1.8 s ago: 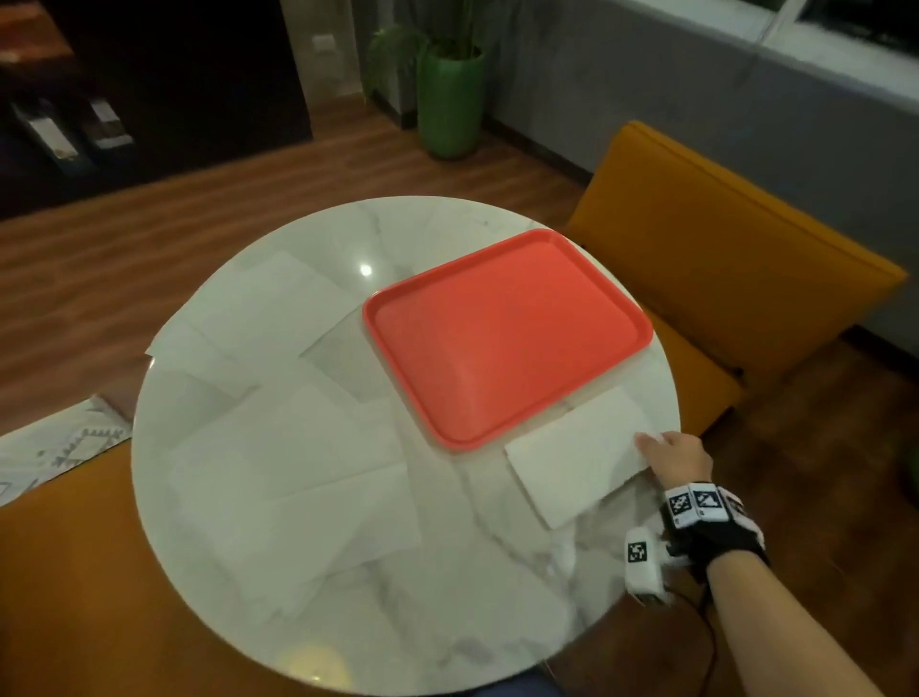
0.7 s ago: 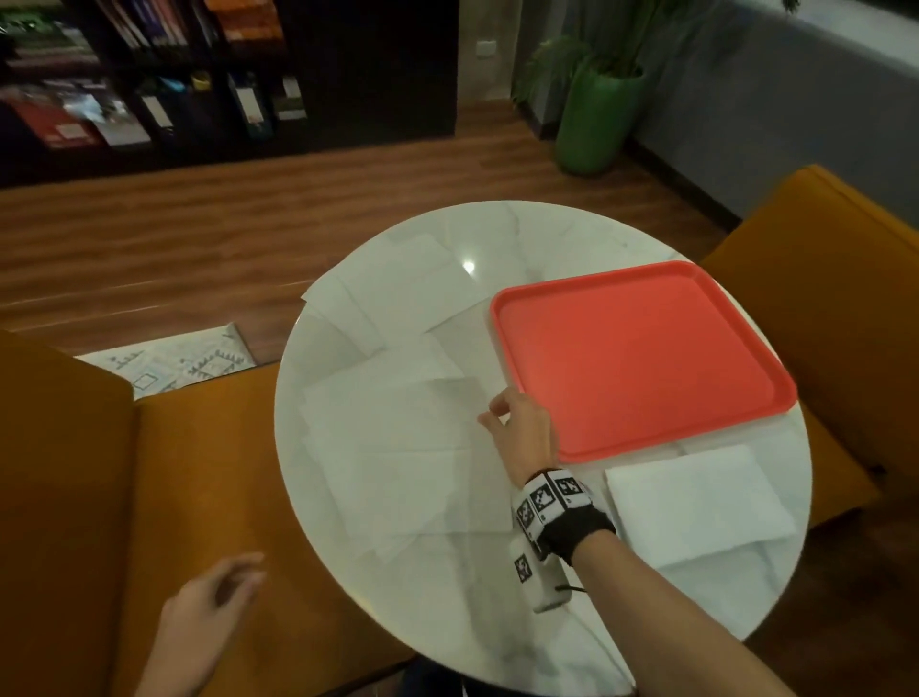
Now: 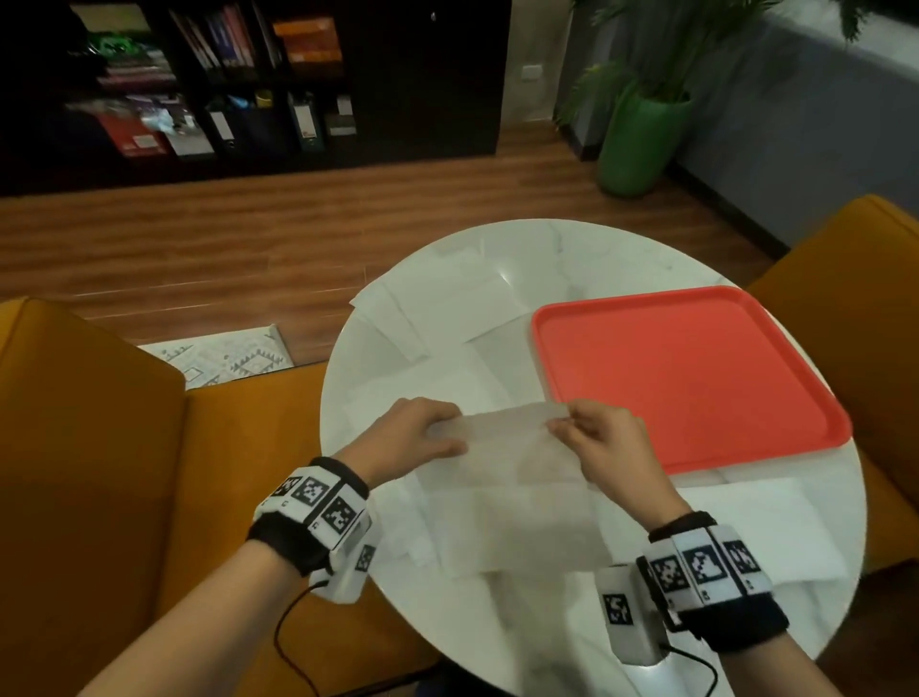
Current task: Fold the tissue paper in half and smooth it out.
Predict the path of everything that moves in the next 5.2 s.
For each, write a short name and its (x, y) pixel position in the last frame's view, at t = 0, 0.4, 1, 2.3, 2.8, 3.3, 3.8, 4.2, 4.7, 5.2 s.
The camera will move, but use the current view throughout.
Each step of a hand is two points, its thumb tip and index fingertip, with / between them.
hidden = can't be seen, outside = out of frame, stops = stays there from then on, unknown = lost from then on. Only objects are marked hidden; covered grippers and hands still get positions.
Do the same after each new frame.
white tissue paper: (510, 489) (482, 479) (483, 499) (485, 504) (547, 493) (644, 516) (740, 538) stops
white tissue paper: hidden hidden (426, 435) (426, 435) (426, 435) (426, 435) (426, 435) (426, 435) (439, 446) (460, 465)
left hand: (468, 443)/(467, 440) (409, 433)/(405, 434) (414, 526)/(423, 527) (452, 500)/(440, 453) (516, 451)/(524, 454) unknown
right hand: (550, 422)/(550, 434) (536, 424)/(548, 429) (568, 499)/(551, 497) (539, 499)/(541, 456) (601, 501)/(611, 508) unknown

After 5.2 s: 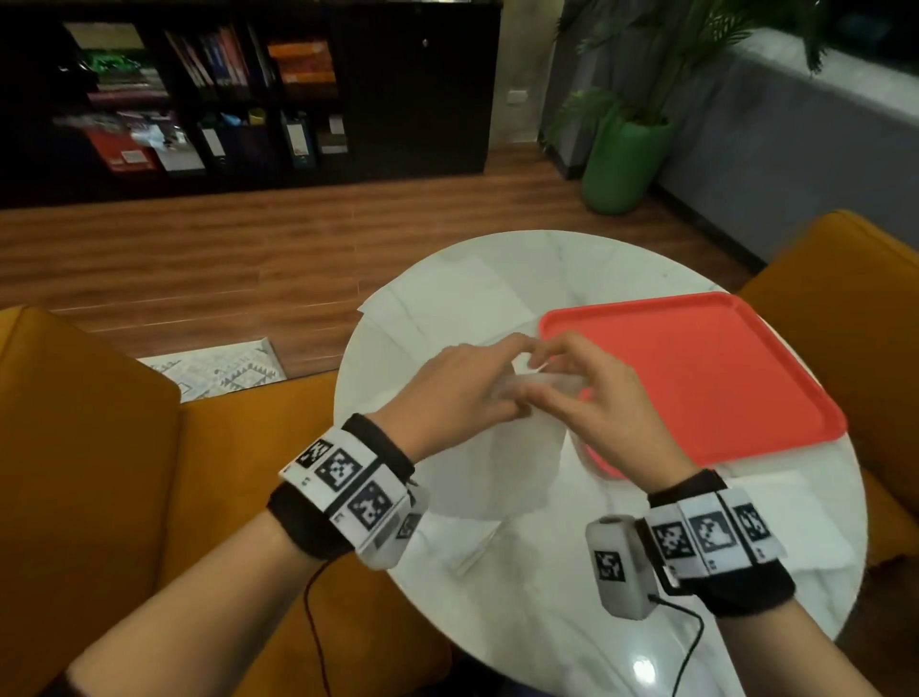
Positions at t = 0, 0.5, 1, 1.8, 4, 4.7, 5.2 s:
white tissue paper: (495, 453) (473, 463) (468, 477) (467, 498) hidden (764, 522) (764, 522)
left hand: (536, 404)/(542, 355) (423, 425)/(425, 421) (399, 465)/(421, 458) (463, 510)/(441, 454) unknown
right hand: (516, 394)/(527, 375) (523, 422)/(524, 416) (523, 481)/(515, 474) (491, 475)/(471, 440) unknown

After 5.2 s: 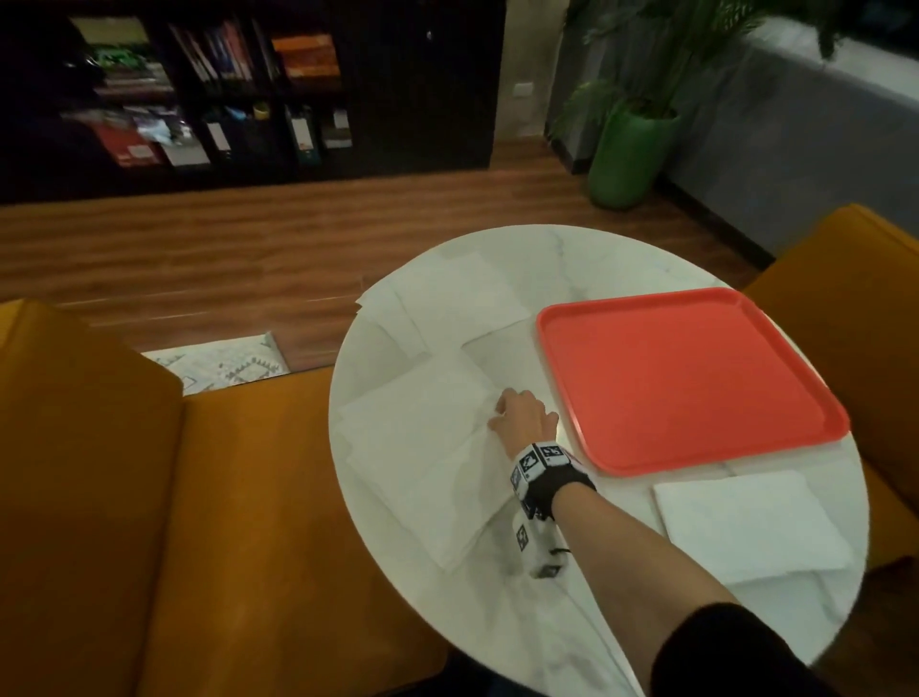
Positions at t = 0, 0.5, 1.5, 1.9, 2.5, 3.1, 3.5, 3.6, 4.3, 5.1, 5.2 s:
white tissue paper: (428, 453) (444, 456) (475, 463) (474, 470) (491, 465) (508, 458) (483, 478) (476, 477) (477, 491) (479, 490) (487, 490)

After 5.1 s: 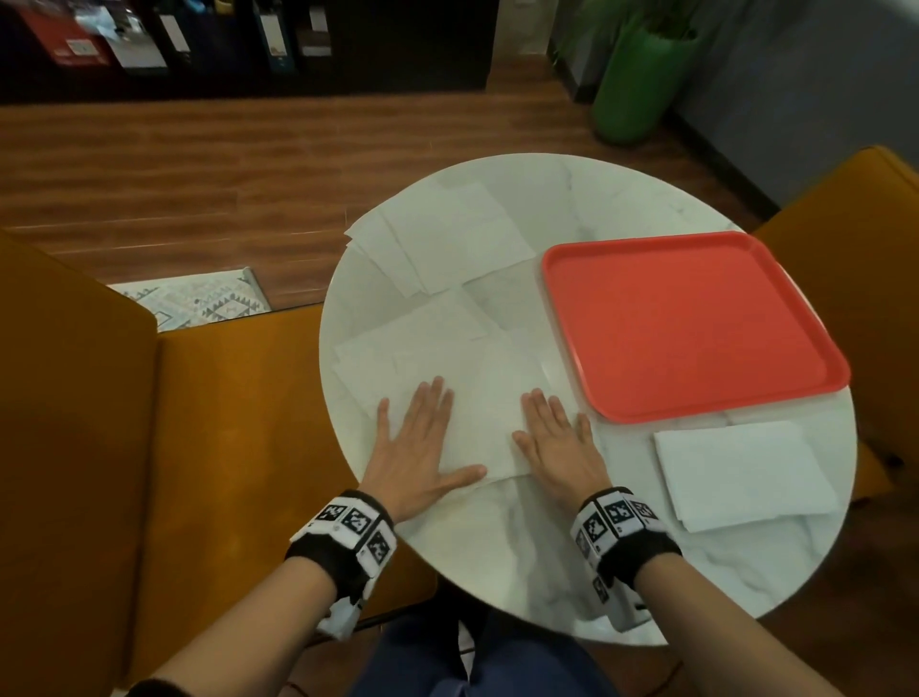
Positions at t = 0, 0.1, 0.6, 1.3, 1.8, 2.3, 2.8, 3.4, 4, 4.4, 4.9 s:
white tissue paper: (481, 435) (489, 436) (473, 433) (500, 404) (594, 428) (683, 451) (766, 472) stops
white tissue paper: hidden hidden hidden (471, 412) (471, 412) (471, 412) (471, 412) (476, 418) (484, 426) (489, 439) (489, 432)
left hand: (484, 470)/(447, 389) (515, 464)/(487, 389) (439, 443)/(423, 399) (486, 356)/(481, 359) unknown
right hand: (520, 430)/(528, 394) (518, 430)/(527, 394) (525, 432)/(528, 393) (549, 412)/(548, 394) unknown

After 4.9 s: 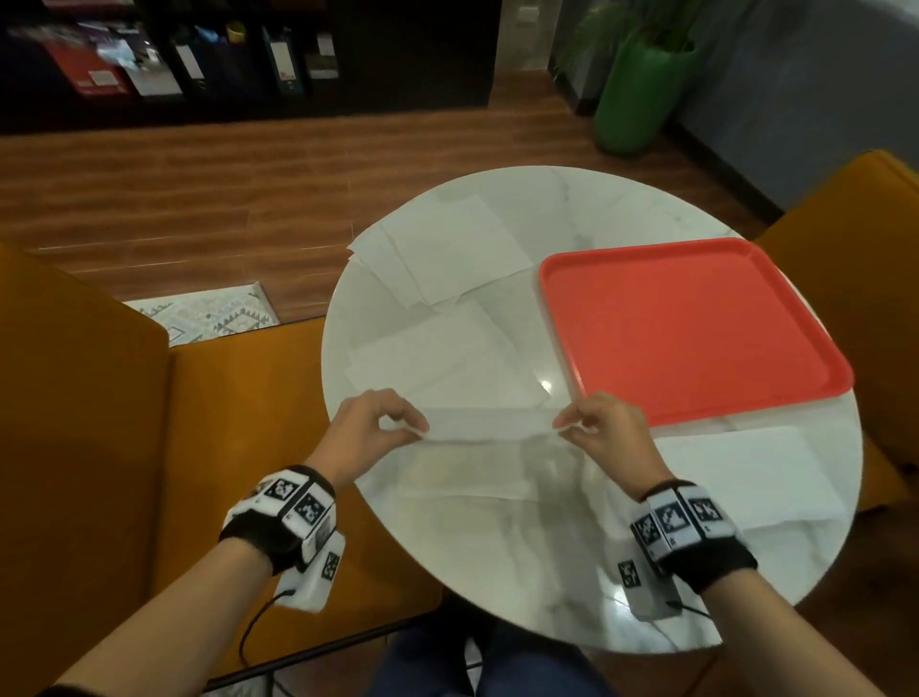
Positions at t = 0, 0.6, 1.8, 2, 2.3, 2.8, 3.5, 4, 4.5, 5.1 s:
white tissue paper: (485, 438) (469, 458) (485, 455) (501, 436) (598, 425) (658, 445) (765, 480) stops
white tissue paper: (428, 366) (428, 366) (428, 366) (428, 366) (428, 366) (428, 366) (428, 366) (428, 366) (446, 371) (481, 378)
left hand: (423, 434)/(426, 428) (441, 442)/(435, 403) (464, 459)/(452, 390) (484, 419)/(485, 419) (489, 415)/(499, 410) unknown
right hand: (560, 432)/(554, 427) (496, 448)/(486, 411) (521, 439)/(528, 433) (554, 413)/(557, 400) (672, 417)/(663, 416) unknown

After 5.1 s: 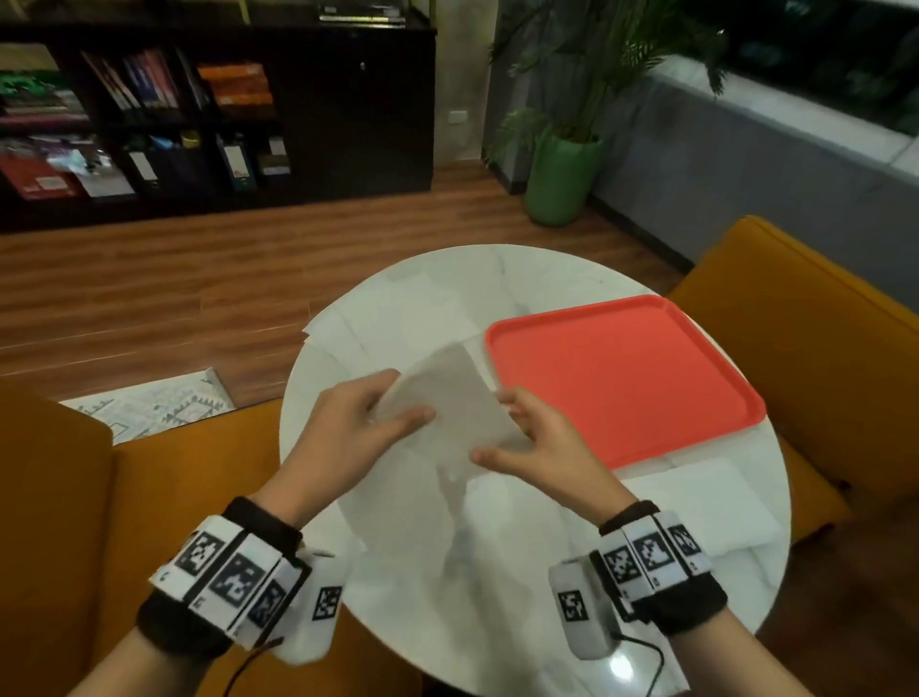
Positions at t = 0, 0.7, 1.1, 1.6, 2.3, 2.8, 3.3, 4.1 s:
white tissue paper: (431, 446) (438, 511) (441, 528) (468, 522) (451, 534) (533, 481) (609, 494) (705, 511)
left hand: (434, 404)/(429, 406) (376, 482)/(362, 481) (354, 543)/(374, 546) (416, 549)/(393, 486) (433, 544)/(395, 481) (509, 468)/(505, 479) unknown
right hand: (474, 456)/(479, 416) (491, 463)/(492, 458) (531, 531)/(512, 532) (396, 548)/(404, 501) (496, 510)/(494, 498) (580, 480)/(577, 480) unknown

